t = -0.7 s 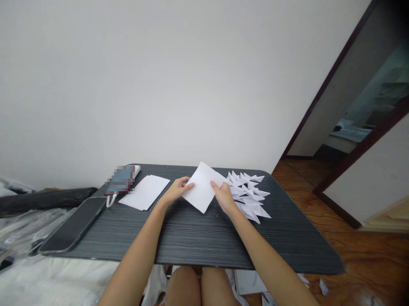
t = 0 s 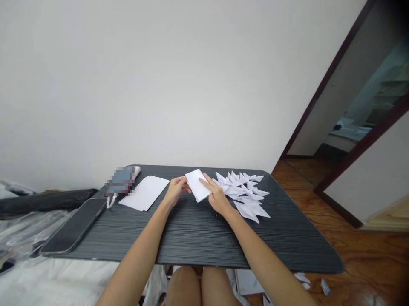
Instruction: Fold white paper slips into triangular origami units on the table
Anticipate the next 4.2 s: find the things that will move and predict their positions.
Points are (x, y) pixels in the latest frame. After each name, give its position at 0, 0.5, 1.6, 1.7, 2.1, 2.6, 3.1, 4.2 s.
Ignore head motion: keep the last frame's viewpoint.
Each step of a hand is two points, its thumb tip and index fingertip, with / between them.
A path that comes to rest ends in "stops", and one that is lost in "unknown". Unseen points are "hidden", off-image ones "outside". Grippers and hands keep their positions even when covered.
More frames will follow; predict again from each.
white paper slip: (198, 184) (196, 185) (201, 196) (201, 196) (201, 196) (203, 194) (199, 188) (198, 194)
left hand: (189, 176)/(193, 181) (190, 179)/(191, 181) (198, 183)/(200, 185) (198, 183)/(200, 185) (198, 183)/(201, 186) (197, 181)/(199, 186) (190, 177)/(193, 182) (194, 182)/(195, 186)
right hand: (213, 194)/(199, 178) (206, 196)/(198, 179) (209, 183)/(211, 185) (209, 183)/(211, 185) (209, 182)/(212, 185) (210, 181)/(211, 184) (205, 187)/(204, 191) (207, 188)/(202, 191)

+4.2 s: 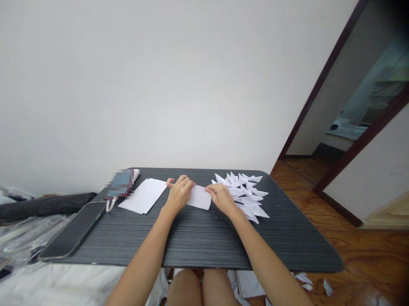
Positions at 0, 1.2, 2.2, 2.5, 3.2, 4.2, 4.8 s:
white paper slip: (197, 196) (204, 191) (207, 192) (208, 185) (208, 194) stops
left hand: (193, 185)/(194, 188) (199, 183)/(201, 185) (199, 182)/(205, 188) (201, 185)/(203, 186) (202, 188)/(204, 188) (204, 189)/(208, 189) (203, 188)/(206, 191)
right hand: (206, 189)/(202, 193) (209, 186)/(203, 182) (212, 188)/(203, 184) (214, 187)/(207, 176) (210, 181)/(204, 180) stops

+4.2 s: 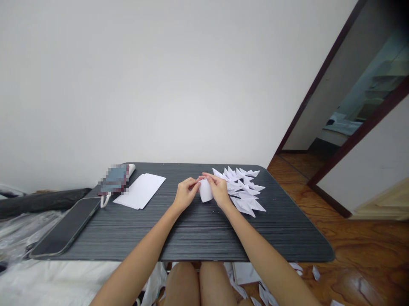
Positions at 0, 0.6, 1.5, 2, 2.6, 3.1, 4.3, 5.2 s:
white paper slip: (205, 190) (205, 189) (204, 189) (197, 199) (196, 188) (205, 182) (208, 178) (207, 182)
left hand: (201, 184)/(204, 184) (200, 183)/(203, 185) (197, 182)/(199, 186) (197, 183)/(191, 193) (189, 176)/(190, 181) (197, 181)/(201, 172) (197, 182)/(199, 180) (202, 184)/(202, 175)
right hand: (208, 176)/(202, 174) (208, 178)/(202, 175) (207, 180)/(205, 181) (196, 190)/(195, 194) (202, 180)/(201, 187) (209, 174)/(207, 182) (208, 178)/(210, 182) (207, 181)/(211, 173)

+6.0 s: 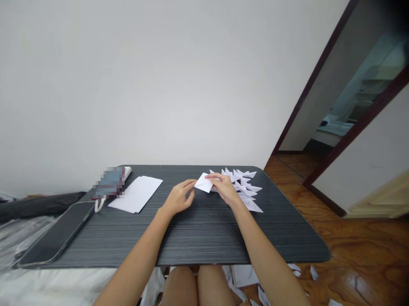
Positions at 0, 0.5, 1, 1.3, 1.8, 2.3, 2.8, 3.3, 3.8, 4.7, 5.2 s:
white paper slip: (204, 183) (203, 185) (204, 190) (204, 191) (205, 191) (203, 191) (201, 193) (199, 186) (200, 187) (197, 203) (196, 201)
left hand: (194, 190)/(200, 182) (196, 187)/(197, 193) (193, 180)/(199, 186) (195, 183)/(199, 185) (197, 186)/(201, 183) (195, 187)/(199, 179) (197, 187)/(203, 180) (193, 182)/(197, 180) (193, 183)/(193, 182) (197, 207)/(199, 199) (197, 204)/(199, 199)
right hand: (209, 180)/(206, 178) (204, 184)/(204, 187) (205, 187)/(198, 184) (204, 189)/(198, 189) (206, 187)/(198, 189) (202, 187)/(201, 187) (201, 185)/(200, 193) (202, 183)/(201, 182) (199, 184)/(199, 182) (197, 196)/(196, 197) (199, 202)/(192, 200)

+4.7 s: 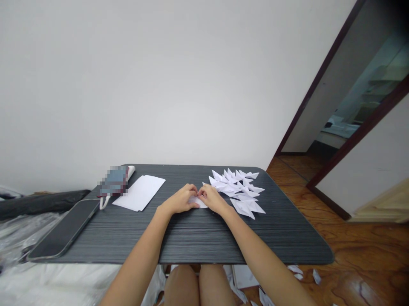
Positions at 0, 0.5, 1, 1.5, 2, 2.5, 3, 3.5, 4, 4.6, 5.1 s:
white paper slip: (199, 202) (198, 200) (198, 197) (192, 198) (193, 198) (192, 197) (192, 197) (193, 196) (194, 199) (193, 201) (191, 193)
left hand: (198, 207)/(201, 199) (199, 204)/(201, 199) (196, 201)/(200, 198) (186, 199)/(191, 199) (183, 195)/(181, 197) (186, 200)/(191, 203) (188, 196)/(190, 191) (185, 193)/(189, 191) (191, 198)/(189, 194) (190, 202)/(188, 198) (189, 195)/(190, 188)
right hand: (199, 196)/(198, 197) (201, 202)/(194, 200) (200, 199)/(194, 200) (199, 198)/(193, 198) (201, 196)/(200, 195) (199, 203)/(192, 199) (196, 197)/(199, 192) (196, 198)/(198, 191) (194, 200)/(197, 192) (194, 205)/(196, 196) (195, 194)/(197, 196)

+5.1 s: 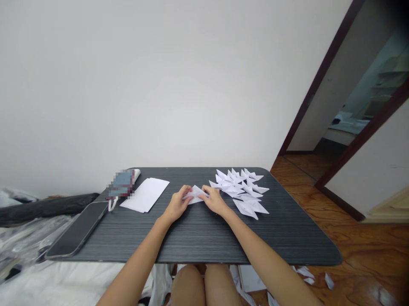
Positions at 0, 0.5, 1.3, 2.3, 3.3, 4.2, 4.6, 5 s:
white paper slip: (195, 195) (197, 201) (198, 198) (199, 192) (202, 181) (202, 175) (202, 174) (203, 184)
left hand: (192, 196)/(193, 189) (192, 203)/(195, 205) (191, 203)/(200, 205) (197, 194)/(194, 198) (197, 181)/(199, 177) (199, 180)/(197, 168) (199, 181)/(194, 166) (199, 179)/(201, 175)
right hand: (199, 195)/(201, 197) (203, 202)/(202, 206) (205, 200)/(199, 202) (206, 193)/(205, 201) (206, 183)/(199, 175) (205, 177)/(204, 169) (208, 176)/(205, 169) (209, 180)/(200, 175)

